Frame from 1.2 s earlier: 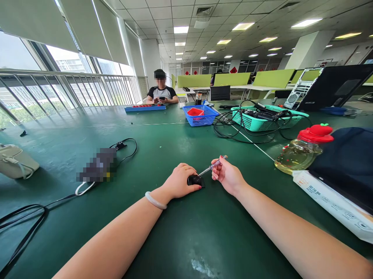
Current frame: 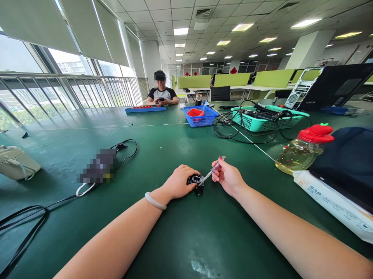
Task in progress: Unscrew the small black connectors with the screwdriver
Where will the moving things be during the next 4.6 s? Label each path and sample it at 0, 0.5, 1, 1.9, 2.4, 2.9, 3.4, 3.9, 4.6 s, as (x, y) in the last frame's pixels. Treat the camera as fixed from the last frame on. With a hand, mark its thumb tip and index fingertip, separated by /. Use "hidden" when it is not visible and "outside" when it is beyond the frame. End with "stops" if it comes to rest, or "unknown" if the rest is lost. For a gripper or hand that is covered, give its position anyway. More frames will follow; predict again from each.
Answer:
slim silver screwdriver: (212, 170) (215, 168) (207, 174) (211, 165) (207, 177) (207, 173) (207, 170) (220, 161) (220, 169)
left hand: (195, 184)/(202, 177) (195, 180)/(196, 172) (195, 180)/(195, 170) (193, 179)/(194, 169) (193, 178)/(193, 168) (193, 178)/(192, 166) (193, 178)/(194, 167) (184, 166)/(188, 154) (188, 168)/(189, 165)
right hand: (217, 154)/(214, 166) (217, 163)/(211, 169) (202, 176)/(201, 181) (211, 159)/(209, 165) (206, 178)/(201, 180) (203, 172)/(200, 177) (206, 167)/(202, 173) (227, 155)/(218, 161) (221, 155)/(217, 168)

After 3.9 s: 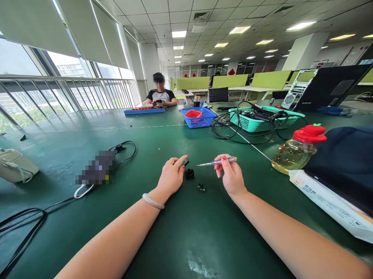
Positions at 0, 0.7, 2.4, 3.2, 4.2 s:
slim silver screwdriver: (217, 162) (217, 170) stops
black connector housing: (190, 174) (190, 174) (74, 211) (73, 211) (71, 210)
left hand: (182, 167)/(187, 156) (187, 169)/(187, 166) (73, 203)/(71, 201) (65, 207)/(72, 201) (69, 205)/(72, 197)

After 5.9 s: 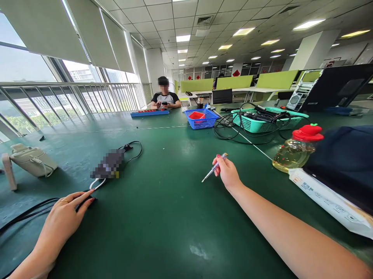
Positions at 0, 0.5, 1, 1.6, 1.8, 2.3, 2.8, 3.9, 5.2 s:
left hand: (90, 198)/(91, 191) (94, 197)/(93, 194) (82, 197)/(84, 189) (82, 203)/(95, 194) (84, 203)/(96, 193) (84, 202)/(96, 191) (80, 195)/(84, 189) (93, 194)/(88, 194) (86, 197)/(89, 193)

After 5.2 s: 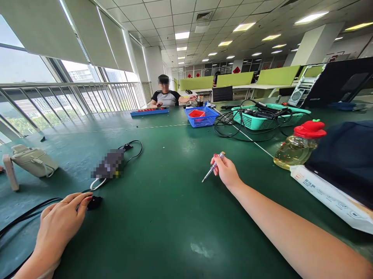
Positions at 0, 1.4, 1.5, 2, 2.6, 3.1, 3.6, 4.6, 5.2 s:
slim silver screwdriver: (213, 167) (213, 167) (213, 167) (213, 167) (212, 167) (212, 168) (212, 166) (206, 179) (203, 187)
black connector housing: (94, 202) (89, 206) (89, 206) (93, 203) (94, 201) (91, 203) (144, 182) (191, 173) (192, 174)
left hand: (87, 196)/(90, 193) (76, 201)/(75, 193) (73, 199)/(74, 189) (90, 208)/(97, 193) (92, 203)/(96, 189) (93, 202)/(93, 191) (147, 186)/(148, 176) (194, 175)/(194, 169) (193, 175)/(194, 170)
right hand: (214, 153)/(212, 164) (213, 154)/(212, 165) (213, 154)/(212, 165) (213, 154)/(212, 165) (213, 154)/(212, 165) (213, 154)/(212, 165) (213, 154)/(212, 163) (200, 177)/(202, 183) (194, 186)/(203, 191)

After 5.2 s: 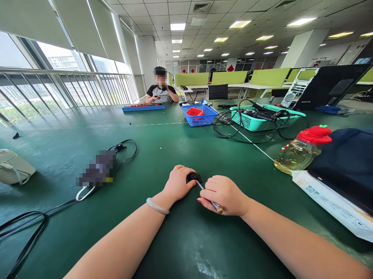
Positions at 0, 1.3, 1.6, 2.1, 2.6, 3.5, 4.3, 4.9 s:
slim silver screwdriver: (210, 197) (208, 202) (208, 202) (209, 199) (212, 199) (215, 205) (216, 183) (204, 181)
right hand: (199, 197)/(208, 201) (197, 202)/(206, 204) (197, 204)/(206, 204) (198, 200)/(208, 202) (199, 203)/(211, 203) (200, 204)/(212, 209) (206, 179)/(213, 188) (212, 187)/(202, 184)

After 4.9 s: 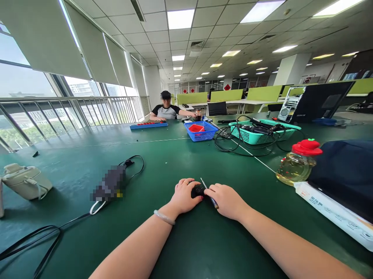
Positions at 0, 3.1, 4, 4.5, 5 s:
left hand: (200, 198)/(200, 185) (210, 195)/(197, 178) (210, 197)/(199, 177) (211, 197)/(200, 178) (206, 198)/(204, 186)

